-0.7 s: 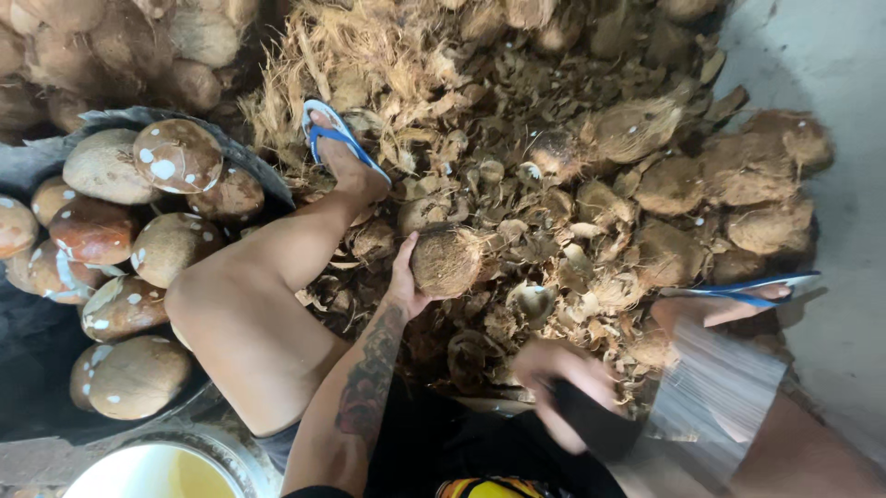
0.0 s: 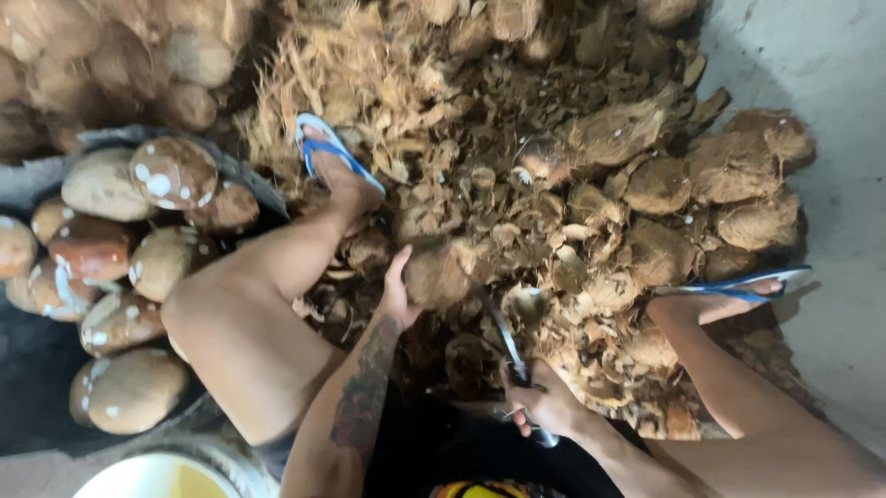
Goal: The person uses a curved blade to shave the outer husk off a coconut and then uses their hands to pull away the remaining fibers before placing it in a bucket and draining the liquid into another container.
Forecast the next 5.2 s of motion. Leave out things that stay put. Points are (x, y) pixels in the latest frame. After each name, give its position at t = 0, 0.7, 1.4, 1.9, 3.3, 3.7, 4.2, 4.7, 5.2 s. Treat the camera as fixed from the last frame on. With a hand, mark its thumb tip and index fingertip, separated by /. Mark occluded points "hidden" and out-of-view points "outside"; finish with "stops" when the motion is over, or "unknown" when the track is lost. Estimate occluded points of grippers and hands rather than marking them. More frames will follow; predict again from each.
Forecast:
machete with black handle: (509, 349) (559, 341) (597, 396) (517, 342) (584, 332) (519, 343) (525, 335) (526, 334) (482, 313)
right hand: (510, 397)/(514, 401) (515, 410)/(517, 404) (524, 455)/(524, 454) (513, 390)/(517, 403) (529, 380)/(532, 388) (524, 379)/(528, 387) (516, 371)/(519, 370) (518, 362)/(523, 376) (513, 359)/(510, 353)

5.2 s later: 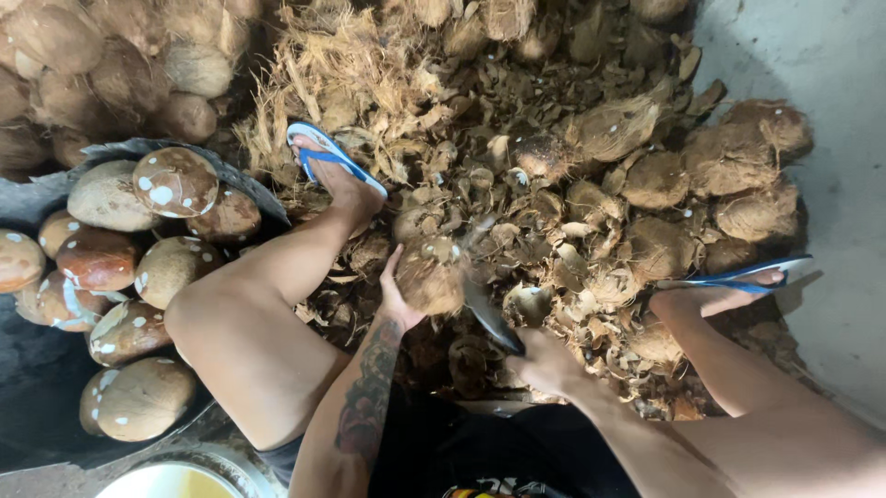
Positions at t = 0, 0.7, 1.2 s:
machete with black handle: (485, 307) (517, 338) (524, 329)
left hand: (403, 246)/(434, 247) (391, 237)/(431, 230) (395, 243)/(430, 242)
right hand: (516, 352)/(513, 346) (515, 375)/(516, 386) (516, 353)/(519, 364)

